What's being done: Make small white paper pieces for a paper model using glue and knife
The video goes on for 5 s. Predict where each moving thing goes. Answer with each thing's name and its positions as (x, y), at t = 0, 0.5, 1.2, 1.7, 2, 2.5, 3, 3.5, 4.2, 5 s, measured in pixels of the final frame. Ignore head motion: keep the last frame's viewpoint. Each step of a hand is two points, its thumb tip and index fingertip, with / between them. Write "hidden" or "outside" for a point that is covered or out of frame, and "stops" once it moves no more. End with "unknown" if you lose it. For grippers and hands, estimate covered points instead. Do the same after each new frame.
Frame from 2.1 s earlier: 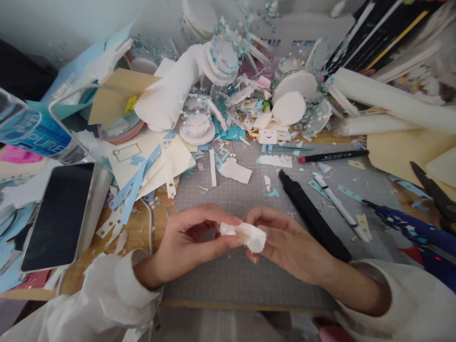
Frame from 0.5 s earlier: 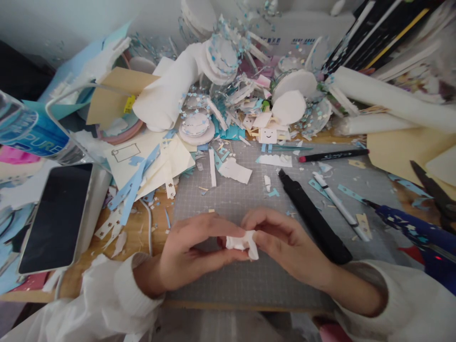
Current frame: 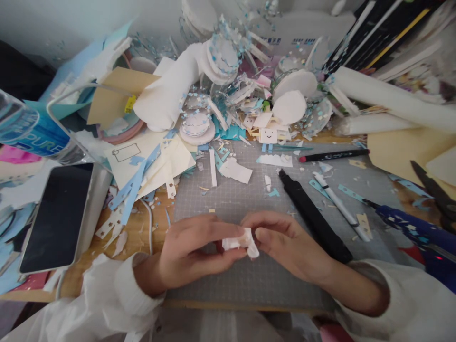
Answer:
folded white paper piece: (243, 242) (246, 239) (248, 242) (242, 246) (243, 241) (241, 237) (249, 235) (255, 239) (248, 225) (242, 233)
left hand: (246, 255)/(250, 236) (249, 259)/(268, 242) (251, 278)/(257, 268) (240, 239)/(236, 245) (238, 235)/(235, 242) (242, 235)/(239, 233) (238, 241)/(243, 239) (241, 247)/(255, 247) (242, 242)/(237, 225) (237, 234)/(240, 233)
right hand: (256, 232)/(243, 234) (253, 235)/(244, 235) (249, 228)/(249, 236) (242, 233)/(243, 242) (247, 231)/(243, 233) (247, 235)/(245, 238) (261, 240)/(259, 243) (257, 244)/(255, 251) (258, 233)/(263, 236) (254, 246)/(257, 252)

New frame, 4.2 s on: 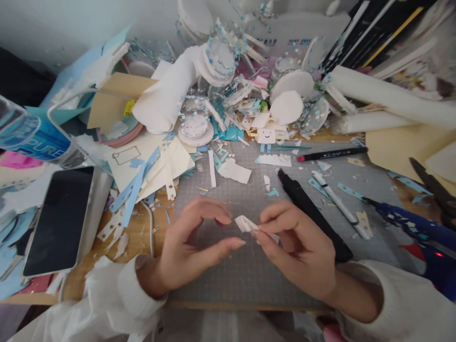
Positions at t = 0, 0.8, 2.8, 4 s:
folded white paper piece: (247, 225) (241, 233) (250, 243) (255, 261)
blue hot glue gun: (420, 234) (420, 234) hidden (363, 292)
left hand: (240, 241)/(236, 225) (236, 234)/(239, 233) (240, 242)/(243, 243) (245, 259)/(249, 262)
right hand: (257, 233)/(261, 235) (253, 245)/(256, 251) unknown

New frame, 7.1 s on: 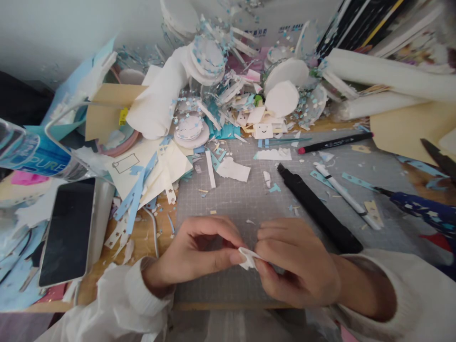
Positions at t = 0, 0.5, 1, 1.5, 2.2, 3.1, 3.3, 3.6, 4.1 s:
folded white paper piece: (247, 257) (246, 231) (248, 229) (247, 226) (241, 238) (246, 249) (245, 252) (246, 250) (240, 250)
left hand: (248, 259)/(252, 256) (242, 241)/(248, 229) (244, 243)/(253, 231) (242, 240)/(251, 230) (241, 236)/(243, 239) (240, 247)/(244, 258) (240, 250)/(242, 261) (240, 251)/(243, 252) (234, 239)/(229, 256)
right hand: (255, 255)/(271, 276) (265, 243)/(263, 244) (255, 238)/(252, 241) (253, 233)/(256, 240) (248, 240)/(256, 246) (251, 243)/(258, 258) (246, 246)/(253, 259) (247, 245)/(256, 259) (279, 206)/(272, 193)

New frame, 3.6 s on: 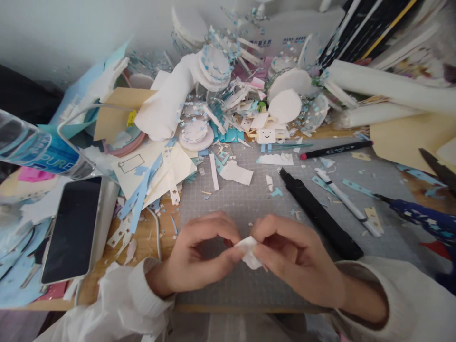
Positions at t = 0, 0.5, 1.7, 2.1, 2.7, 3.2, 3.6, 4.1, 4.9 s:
folded white paper piece: (249, 252) (242, 254) (245, 328) stops
long white paper strip: (214, 173) (214, 173) hidden (278, 302) (256, 261) (254, 262) (254, 263) (248, 261) (260, 261)
left hand: (245, 251)/(247, 253) (238, 240)/(233, 256) (215, 190)/(208, 181) outside (95, 199)/(57, 208) (103, 193)/(52, 199) (103, 194)/(53, 197) (104, 193)/(53, 193) (117, 218)/(81, 200)
right hand: (251, 246)/(260, 260) (283, 208)/(277, 196) outside outside/(342, 335) (277, 281)/(272, 281) (278, 283)/(275, 284) (278, 281)/(276, 286) (275, 276)/(269, 280) (303, 288)/(290, 278)

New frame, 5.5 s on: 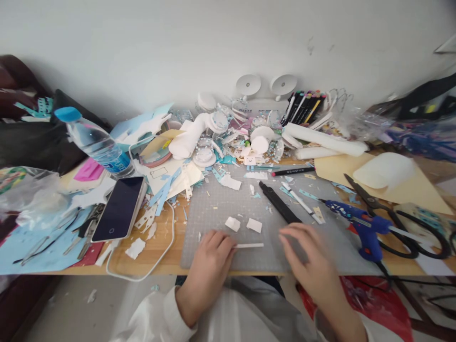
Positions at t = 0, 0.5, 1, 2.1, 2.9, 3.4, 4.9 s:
black utility knife: (280, 206) (286, 194) (287, 235) (258, 272) (255, 271) (256, 274) (287, 204)
long white paper strip: (249, 245) (243, 241) (242, 239) (244, 237) (245, 236) (245, 236) (240, 222)
left hand: (234, 247)/(239, 250) (226, 248)/(230, 249) (227, 249)/(226, 254) (229, 251)/(229, 253) (229, 250)/(232, 250) (229, 250)/(234, 255) (235, 237)/(246, 233)
right hand: (284, 238)/(279, 233) (291, 208)/(287, 203) (288, 253)/(283, 235) (270, 303)/(264, 268) (273, 306)/(258, 272) (292, 318)/(261, 276) unknown

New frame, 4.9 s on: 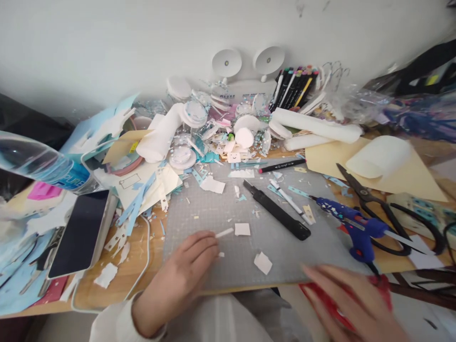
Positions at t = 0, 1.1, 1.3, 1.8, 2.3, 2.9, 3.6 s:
folded white paper piece: (263, 263) (241, 229) (239, 232) (236, 222) stops
long white paper strip: (224, 233) (181, 206) stops
flat white paper rectangle: (242, 229) (242, 229) (242, 229) (242, 229) (242, 229) (223, 249) (224, 249)
short white paper strip: (222, 255) (199, 242) (201, 244) (206, 249) (226, 248) (219, 243) (219, 240)
left hand: (214, 259)/(227, 253) (191, 247)/(197, 243) (193, 249)/(200, 245) (199, 251)/(207, 250) (203, 257)/(212, 250) (202, 260)/(216, 249) (206, 259)/(220, 245)

